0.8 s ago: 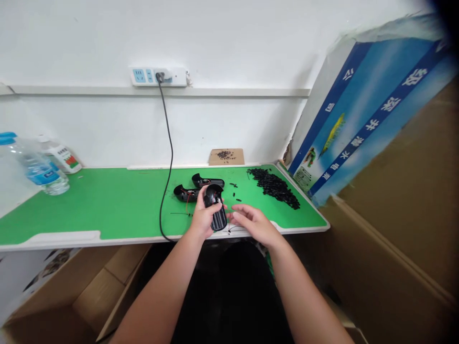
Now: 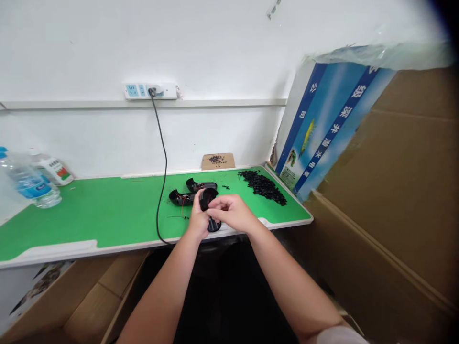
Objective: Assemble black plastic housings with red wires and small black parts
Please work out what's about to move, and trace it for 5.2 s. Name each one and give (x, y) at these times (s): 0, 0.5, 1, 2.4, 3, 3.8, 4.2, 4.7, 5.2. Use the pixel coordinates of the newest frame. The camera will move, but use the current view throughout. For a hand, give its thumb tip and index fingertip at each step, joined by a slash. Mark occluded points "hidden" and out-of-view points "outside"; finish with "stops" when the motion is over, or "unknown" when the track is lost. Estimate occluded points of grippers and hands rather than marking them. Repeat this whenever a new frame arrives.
black plastic housing with red wires: (210, 208) (209, 220) (209, 213) (204, 213) (208, 212) (211, 213) (210, 192) (202, 178) (204, 180)
small black plastic part: hidden hidden hidden hidden hidden hidden hidden (217, 163) (217, 174)
left hand: (219, 208)/(205, 190) (210, 198)/(207, 193) (215, 203)/(210, 202) (211, 203)/(208, 203) (213, 203)/(212, 203) (218, 204)/(212, 203) (218, 185)/(213, 184) (208, 168)/(206, 170) (209, 171)/(207, 173)
right hand: (209, 212)/(209, 211) (186, 217)/(184, 203) (253, 193)/(253, 201) (256, 192)/(257, 198) (270, 194)/(272, 196) (252, 192)/(253, 194) (250, 192)/(248, 193) (216, 157)/(219, 163) (215, 178)/(218, 175)

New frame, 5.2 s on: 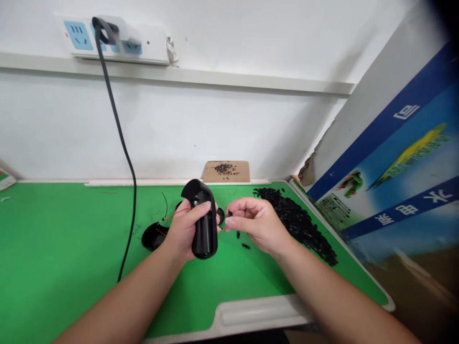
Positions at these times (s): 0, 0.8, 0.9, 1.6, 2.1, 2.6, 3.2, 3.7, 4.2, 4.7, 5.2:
black plastic housing with red wires: (203, 220) (209, 226) (209, 226) (213, 229) (208, 225) (208, 226) (210, 228) (208, 233) (222, 250) (230, 225) (220, 225)
left hand: (214, 204)/(210, 203) (222, 209)/(212, 204) (223, 210)/(212, 204) (227, 212)/(215, 206) (217, 208)/(205, 197) (217, 209)/(206, 199) (219, 211)/(208, 201) (220, 213)/(207, 201) (232, 222)/(228, 221) (235, 234)/(229, 206) (233, 233)/(228, 209)
right hand: (226, 225)/(230, 213) (229, 213)/(229, 210) (228, 214)/(228, 211) (226, 215)/(230, 216) (222, 215)/(220, 225) (223, 223)/(218, 227) (226, 222)/(221, 232) (224, 224)/(223, 239) (232, 205)/(219, 190) (231, 218)/(226, 189) (229, 224)/(227, 194)

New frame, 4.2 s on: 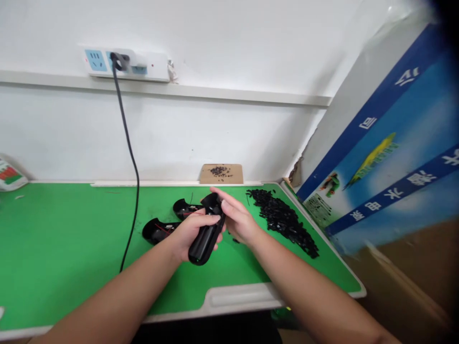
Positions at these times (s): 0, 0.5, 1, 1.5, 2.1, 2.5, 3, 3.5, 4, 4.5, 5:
black plastic housing with red wires: (207, 229) (214, 211) (208, 212) (210, 213) (207, 214) (150, 187) (107, 227) (93, 246) (50, 294) stops
black plastic housing with red wires: (161, 232) (161, 232) (161, 232) (161, 232) (161, 232) (161, 232) (170, 241) (168, 256) (168, 321) hidden hidden
left hand: (221, 216)/(219, 215) (225, 227)/(221, 203) (224, 226)/(220, 206) (225, 228)/(217, 203) (223, 225)/(214, 199) (168, 188)/(156, 183) (128, 231)/(113, 226) (116, 242)/(97, 231) outside/(179, 331) outside/(187, 310) unknown
right hand: (222, 201)/(213, 189) (221, 212)/(218, 188) (219, 217)/(218, 192) (225, 216)/(222, 190) (225, 216)/(222, 191) (210, 230)/(204, 225) (184, 254)/(184, 235) (189, 274)/(190, 256) (188, 331)/outside outside outside

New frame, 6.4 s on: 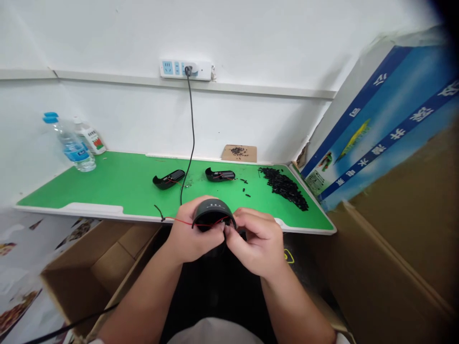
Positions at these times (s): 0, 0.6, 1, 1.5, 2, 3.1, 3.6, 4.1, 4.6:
black plastic housing with red wires: (214, 220) (201, 216) (205, 219) (202, 222) (201, 197) (182, 183) stops
black plastic housing with red wires: (220, 175) (220, 175) (220, 175) (220, 175) (220, 175) (231, 180) (227, 181) (223, 181) (226, 189)
left hand: (220, 224)/(224, 221) (211, 201)/(205, 207) (215, 201)/(208, 201) (213, 204)/(207, 208) (212, 189)/(203, 188) (189, 182)/(185, 173) (217, 183)/(215, 178) (229, 183)/(227, 173) (233, 186)/(232, 182)
right hand: (227, 228)/(235, 241) (219, 221)/(211, 209) (221, 221)/(214, 199) (218, 224)/(210, 206) (220, 186)/(222, 174) (225, 188)/(233, 176) (219, 195)/(232, 178) (233, 188)/(229, 190) (222, 182)/(221, 180)

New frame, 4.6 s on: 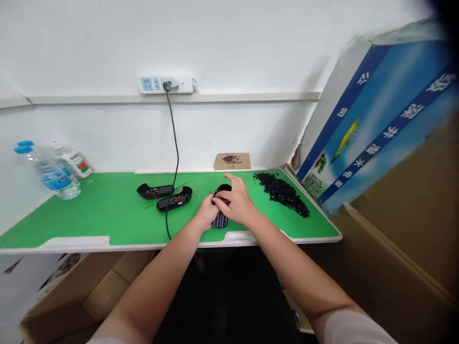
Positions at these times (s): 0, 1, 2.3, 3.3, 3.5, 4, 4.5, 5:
black plastic housing with red wires: (221, 206) (213, 206) (215, 207) (207, 208) (207, 208) (209, 208) (213, 205) (223, 184)
small black plastic part: hidden hidden hidden hidden hidden hidden (274, 195) (238, 169)
left hand: (229, 201)/(227, 197) (222, 199)/(217, 199) (221, 200)/(217, 199) (216, 198)/(215, 200) (216, 198)/(215, 199) (216, 198)/(215, 199) (221, 195)/(218, 194) (230, 185)/(229, 184)
right hand: (216, 199)/(215, 196) (255, 183)/(251, 190) (266, 195)/(273, 198) (270, 198)/(268, 195) (271, 197)/(269, 194) (267, 200)/(267, 200) (275, 191)/(274, 194) (236, 172)/(237, 169)

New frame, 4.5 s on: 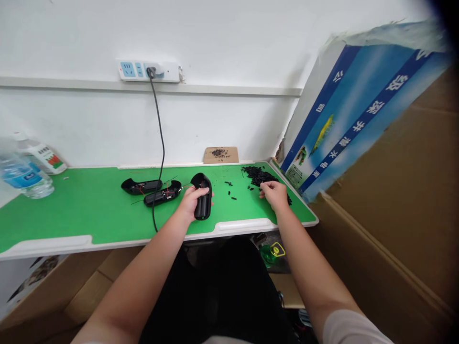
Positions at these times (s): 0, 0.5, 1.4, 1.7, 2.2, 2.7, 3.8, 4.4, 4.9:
black plastic housing with red wires: (202, 197) (210, 183) (210, 182) (211, 183) (212, 182) (213, 182) (214, 182) (212, 185) (209, 179)
small black plastic part: (260, 187) (227, 162) (220, 175) (219, 175) (220, 176) (220, 177) (222, 176) (219, 178) (217, 172)
left hand: (210, 188)/(207, 188) (218, 178)/(218, 177) (217, 175)/(216, 175) (218, 175)/(215, 176) (220, 175)/(214, 175) (221, 176)/(214, 175) (220, 175)/(214, 173) (217, 177)/(211, 174) (216, 168)/(210, 171)
right hand: (261, 183)/(260, 186) (225, 165)/(225, 163) (222, 174)/(221, 173) (221, 175)/(222, 174) (221, 176)/(223, 175) (221, 176)/(223, 176) (221, 179)/(218, 183) (220, 181)/(219, 188) (217, 172)/(216, 179)

